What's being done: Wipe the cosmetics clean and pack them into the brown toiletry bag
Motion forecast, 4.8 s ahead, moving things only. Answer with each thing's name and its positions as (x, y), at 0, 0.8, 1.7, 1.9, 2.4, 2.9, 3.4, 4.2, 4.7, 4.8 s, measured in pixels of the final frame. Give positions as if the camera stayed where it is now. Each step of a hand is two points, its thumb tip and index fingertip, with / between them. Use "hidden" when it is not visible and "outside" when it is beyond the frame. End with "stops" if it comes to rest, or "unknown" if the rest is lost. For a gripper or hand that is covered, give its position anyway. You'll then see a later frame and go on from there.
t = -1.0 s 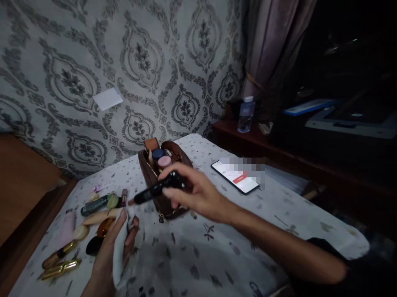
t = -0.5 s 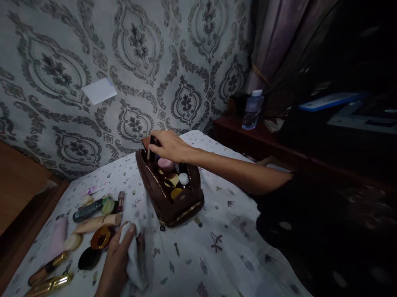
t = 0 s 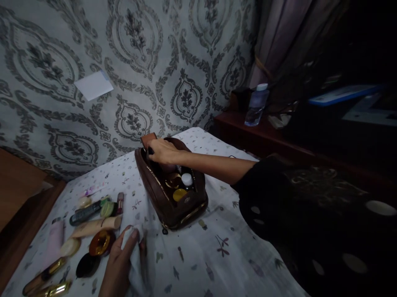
black cosmetic tube: (151, 152) (148, 155) (153, 161) (153, 161) hidden hidden hidden hidden hidden hidden
white wipe: (135, 260) (133, 259) (137, 261) (137, 260) (131, 263) (96, 247) (51, 240) outside outside outside
pink tube with silver cap: (55, 242) (55, 242) (55, 242) (55, 242) (55, 242) (55, 242) (50, 235) (125, 271) (124, 288) (128, 287)
left hand: (138, 229)/(137, 234) (136, 230)/(137, 231) (139, 230)/(137, 243) (138, 231)/(138, 235) (134, 233)/(135, 239) (101, 234)/(106, 235) (55, 238)/(45, 239) (126, 273)/(122, 244) (109, 286)/(108, 257) (103, 280)/(99, 259)
right hand: (151, 156)/(149, 151) (151, 142)/(149, 144) outside/(175, 291) (164, 296)/(173, 291) (133, 275)/(145, 280) (119, 279)/(137, 284) (121, 282)/(137, 287) (136, 245)/(129, 229) (138, 276)/(130, 260) (143, 281)/(137, 261)

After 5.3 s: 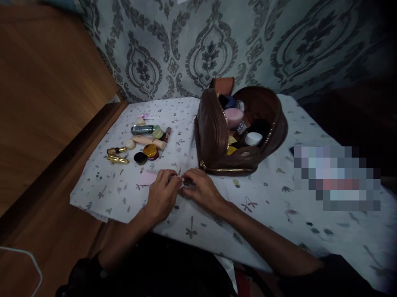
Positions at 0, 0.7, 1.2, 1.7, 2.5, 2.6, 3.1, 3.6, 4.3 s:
white wipe: (176, 188) (142, 188) (176, 190) (144, 188) (161, 185) (148, 187) (135, 186) (177, 185) (169, 185)
pink tube with silver cap: (155, 178) (163, 181) (157, 179) (164, 181) (170, 181) (165, 181) (163, 181) (151, 182) (173, 184)
left hand: (179, 180)/(181, 183) (145, 185)/(142, 173) (169, 195)/(178, 183) (141, 186)/(146, 176) (158, 183)/(163, 176) (144, 183)/(150, 175) (128, 183)/(137, 175) (169, 191)/(181, 180) (166, 188)/(173, 175)
right hand: (181, 187)/(182, 183) (179, 188)/(180, 183) (181, 187)/(180, 183) (180, 188)/(180, 183) (179, 186)/(178, 179) (179, 186)/(178, 180) (180, 187)/(177, 179) (184, 190)/(177, 171) (180, 190)/(176, 183)

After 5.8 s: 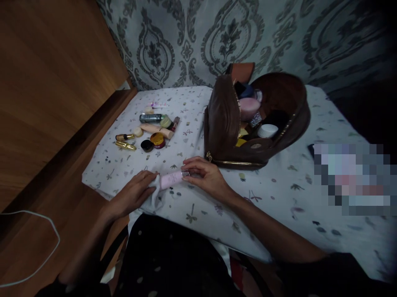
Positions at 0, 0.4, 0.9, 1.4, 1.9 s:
white wipe: (155, 190) (150, 201) (148, 169) (148, 170) (146, 165)
pink tube with silver cap: (171, 179) (172, 178) (178, 168) (167, 170) (161, 166)
left hand: (155, 187)/(162, 178) (157, 192)/(160, 185) (146, 156)/(150, 147) (152, 149)/(156, 154) (141, 145)/(146, 135)
right hand: (182, 178)/(181, 170) (182, 167)/(187, 151) (169, 161)/(173, 164) (167, 174)/(164, 171) (153, 173)/(155, 168)

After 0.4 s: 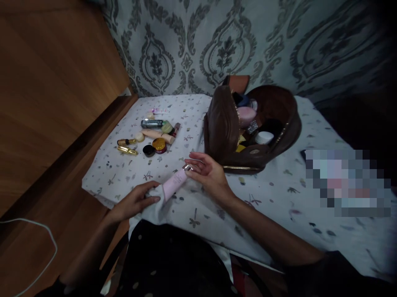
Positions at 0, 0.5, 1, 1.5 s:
white wipe: (153, 206) (152, 174) (153, 175) (150, 170)
pink tube with silver cap: (175, 182) (182, 173) (170, 175) (165, 171)
left hand: (161, 196)/(163, 190) (150, 161)/(154, 153) (157, 155)/(160, 159) (146, 150)/(151, 141)
right hand: (186, 172)/(190, 157) (173, 166)/(176, 169) (170, 179)/(167, 176) (157, 177)/(159, 173)

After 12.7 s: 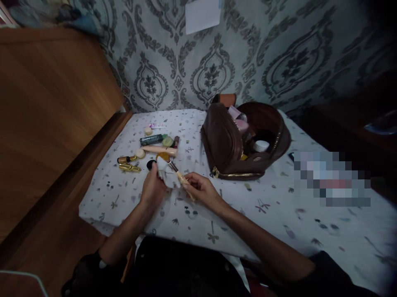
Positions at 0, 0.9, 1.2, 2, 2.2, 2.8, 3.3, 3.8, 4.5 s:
white wipe: (166, 173) (184, 181) (179, 183) (173, 171) (175, 170) (187, 175) (180, 185) (151, 190) (178, 173)
small cream-yellow tube with silver cap: (182, 180) (187, 173) (188, 184) (185, 179) (190, 188) (184, 172) (187, 182) (176, 181) (171, 170)
left hand: (156, 160)/(165, 163) (184, 167)/(176, 164) (174, 160)/(177, 165) (183, 166)/(180, 159) (179, 164)/(177, 161) (186, 167)/(184, 166) (171, 188)/(178, 188) (158, 186)/(156, 186) (170, 169)/(170, 173)
right hand: (181, 185)/(182, 183) (189, 191)/(184, 183) (184, 187)/(183, 183) (183, 186)/(181, 185) (186, 184)/(178, 185) (181, 186)/(183, 186) (188, 182)/(186, 178) (190, 180)/(188, 176) (180, 192)/(182, 193)

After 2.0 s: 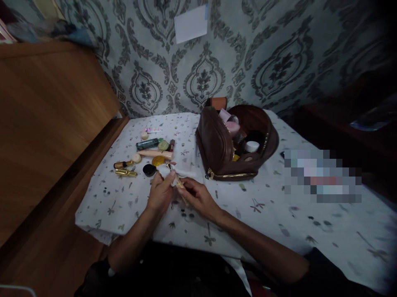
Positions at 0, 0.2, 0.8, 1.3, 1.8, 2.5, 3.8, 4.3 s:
white wipe: (167, 174) (169, 173) (181, 178) (175, 188) (146, 194) (173, 176) (176, 184) (204, 188)
small cream-yellow tube with silver cap: (177, 181) (181, 190) (176, 176) (179, 184) (167, 184) (163, 174) (170, 171) (261, 180)
left hand: (176, 169)/(174, 162) (172, 167)/(172, 164) (180, 170)/(178, 169) (167, 191)/(174, 191) (153, 190)/(152, 190) (164, 173)/(165, 177) (179, 183)/(176, 176) (209, 179)/(201, 175)
right hand: (178, 189)/(177, 188) (180, 186)/(174, 188) (176, 189)/(178, 189) (182, 185)/(181, 181) (184, 182)/(183, 179) (175, 195)/(178, 196) (185, 190)/(184, 176) (273, 188)/(258, 178)

